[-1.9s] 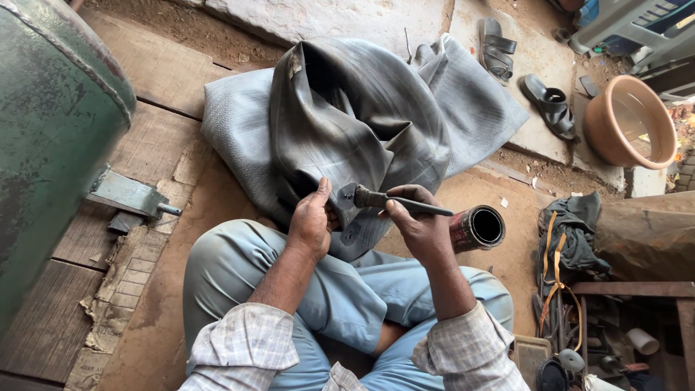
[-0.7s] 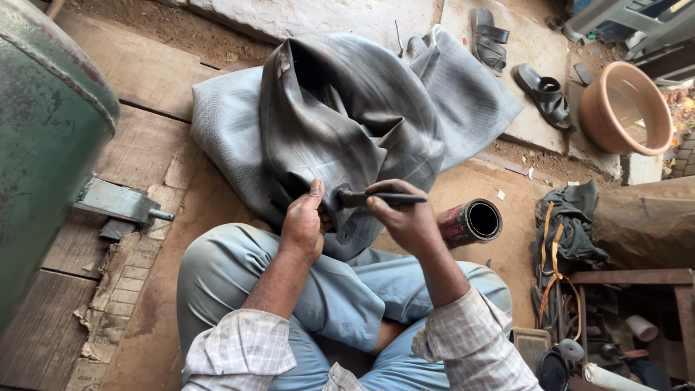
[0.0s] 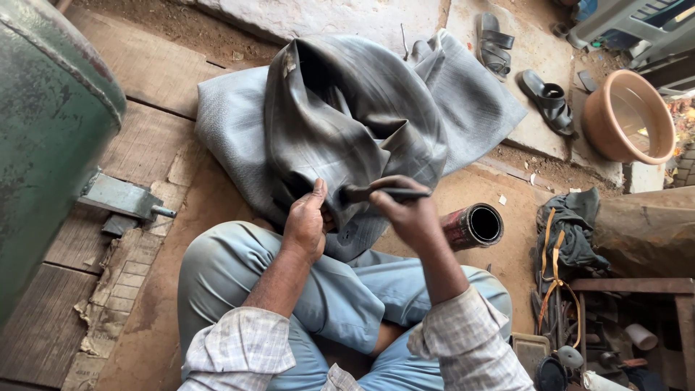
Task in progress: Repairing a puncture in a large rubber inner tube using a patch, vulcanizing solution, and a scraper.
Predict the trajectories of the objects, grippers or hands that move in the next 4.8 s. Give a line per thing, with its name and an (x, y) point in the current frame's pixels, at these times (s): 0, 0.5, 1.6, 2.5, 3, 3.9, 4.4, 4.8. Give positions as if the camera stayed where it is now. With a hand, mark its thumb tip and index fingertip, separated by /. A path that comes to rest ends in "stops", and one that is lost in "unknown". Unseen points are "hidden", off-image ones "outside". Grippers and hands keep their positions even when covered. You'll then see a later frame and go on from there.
black-handled brush: (382, 194) (384, 196) (382, 197) (382, 200) (395, 203) (379, 206) (382, 205) (392, 205)
right hand: (374, 195)/(374, 188) (369, 203)/(369, 194) (370, 198)/(371, 188) (373, 200)/(372, 191) (380, 207)/(382, 198) (370, 204)/(371, 195) (373, 202)/(374, 191) (377, 212)/(378, 202)

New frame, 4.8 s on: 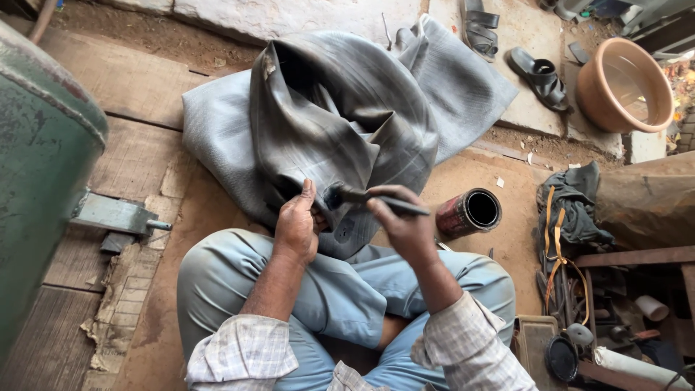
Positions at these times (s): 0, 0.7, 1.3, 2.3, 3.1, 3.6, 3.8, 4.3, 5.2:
right hand: (365, 207)/(366, 198) (366, 210)/(367, 200) (360, 200)/(360, 190) (359, 200)/(360, 188) (373, 196)/(374, 187) (372, 195)/(372, 187) (369, 196)/(370, 187) (365, 192)/(366, 183) (362, 204)/(362, 195)

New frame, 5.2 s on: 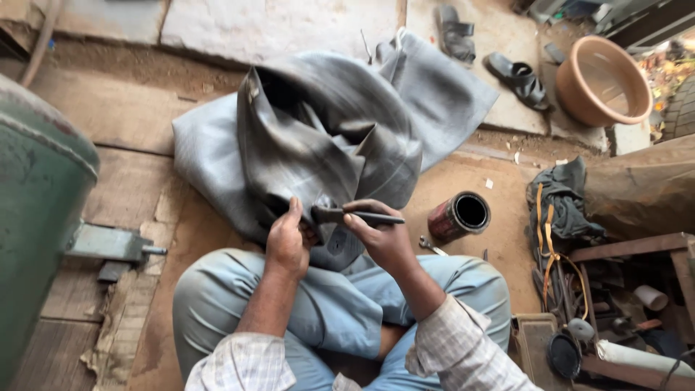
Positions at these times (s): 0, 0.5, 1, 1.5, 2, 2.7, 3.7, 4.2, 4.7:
right hand: (349, 214)/(348, 205) (349, 221)/(348, 210) (359, 216)/(358, 208) (364, 217)/(363, 208) (362, 217)/(361, 208) (349, 214)/(349, 203) (347, 222)/(347, 210) (358, 216)/(359, 205) (353, 226)/(347, 212)

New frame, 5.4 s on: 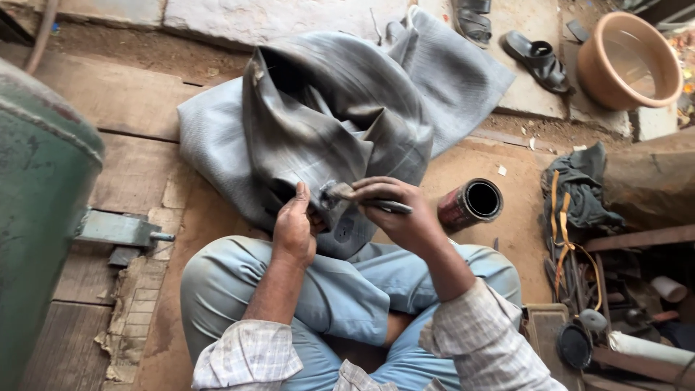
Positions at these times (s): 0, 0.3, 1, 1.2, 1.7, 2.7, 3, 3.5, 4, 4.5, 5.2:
black-handled brush: (371, 201) (374, 201) (380, 191) (377, 193) (376, 188) (378, 189) (386, 196) (387, 198) (388, 202) (372, 208) (375, 207)
right hand: (362, 219)/(353, 202) (360, 218)/(352, 203) (361, 198)/(361, 188) (356, 201)/(356, 190) (359, 195)/(360, 183) (361, 196)/(363, 185) (368, 201)/(369, 191) (367, 208)/(367, 196) (369, 210)/(370, 199) (357, 213)/(357, 202) (367, 203)/(368, 193)

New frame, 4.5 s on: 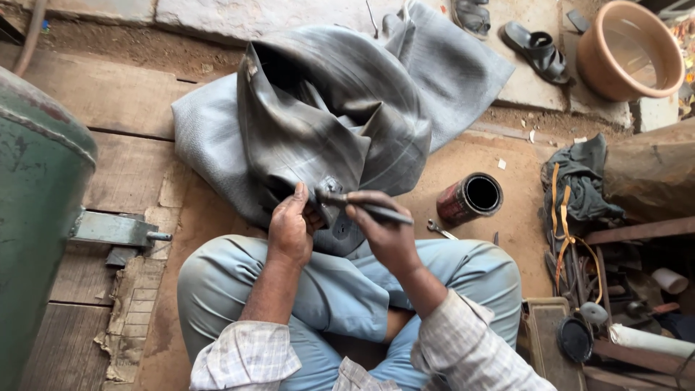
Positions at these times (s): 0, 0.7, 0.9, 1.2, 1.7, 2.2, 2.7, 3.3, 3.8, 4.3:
black-handled brush: (365, 206) (368, 205) (385, 195) (380, 200) (377, 193) (387, 193) (376, 190) (366, 201) (372, 209) (373, 204)
right hand: (350, 212)/(350, 200) (360, 201)/(361, 191) (368, 197)/(368, 187) (368, 198)/(368, 188) (361, 196)/(362, 185) (370, 195)/(371, 184) (359, 195)/(361, 184) (352, 201)/(361, 189) (353, 206)/(363, 200) (360, 201)/(368, 194)

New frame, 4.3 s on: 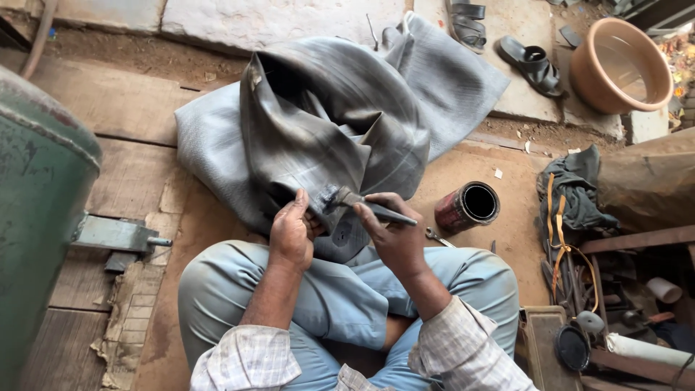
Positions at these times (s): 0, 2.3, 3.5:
large grey rubber inner tube: (331, 131) (307, 130) (307, 130)
round tin lid: (571, 349) (595, 271) (489, 193)
left hand: (300, 189)/(321, 193) (208, 181)/(208, 175) (218, 189)/(219, 186)
right hand: (363, 205)/(371, 199) (549, 280)/(587, 253) (494, 138)/(530, 99)

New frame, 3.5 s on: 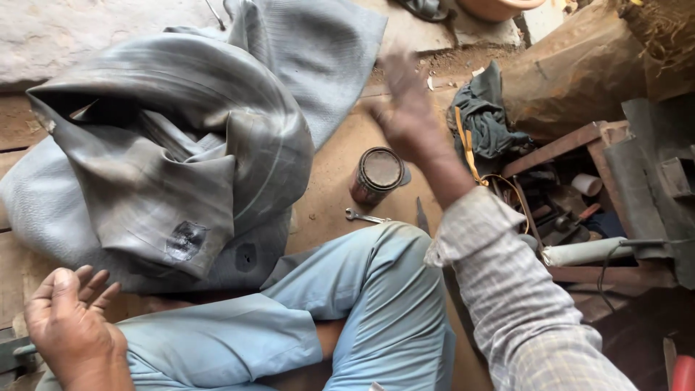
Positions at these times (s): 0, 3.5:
right hand: (364, 108)/(387, 52) (530, 305)/(529, 298)

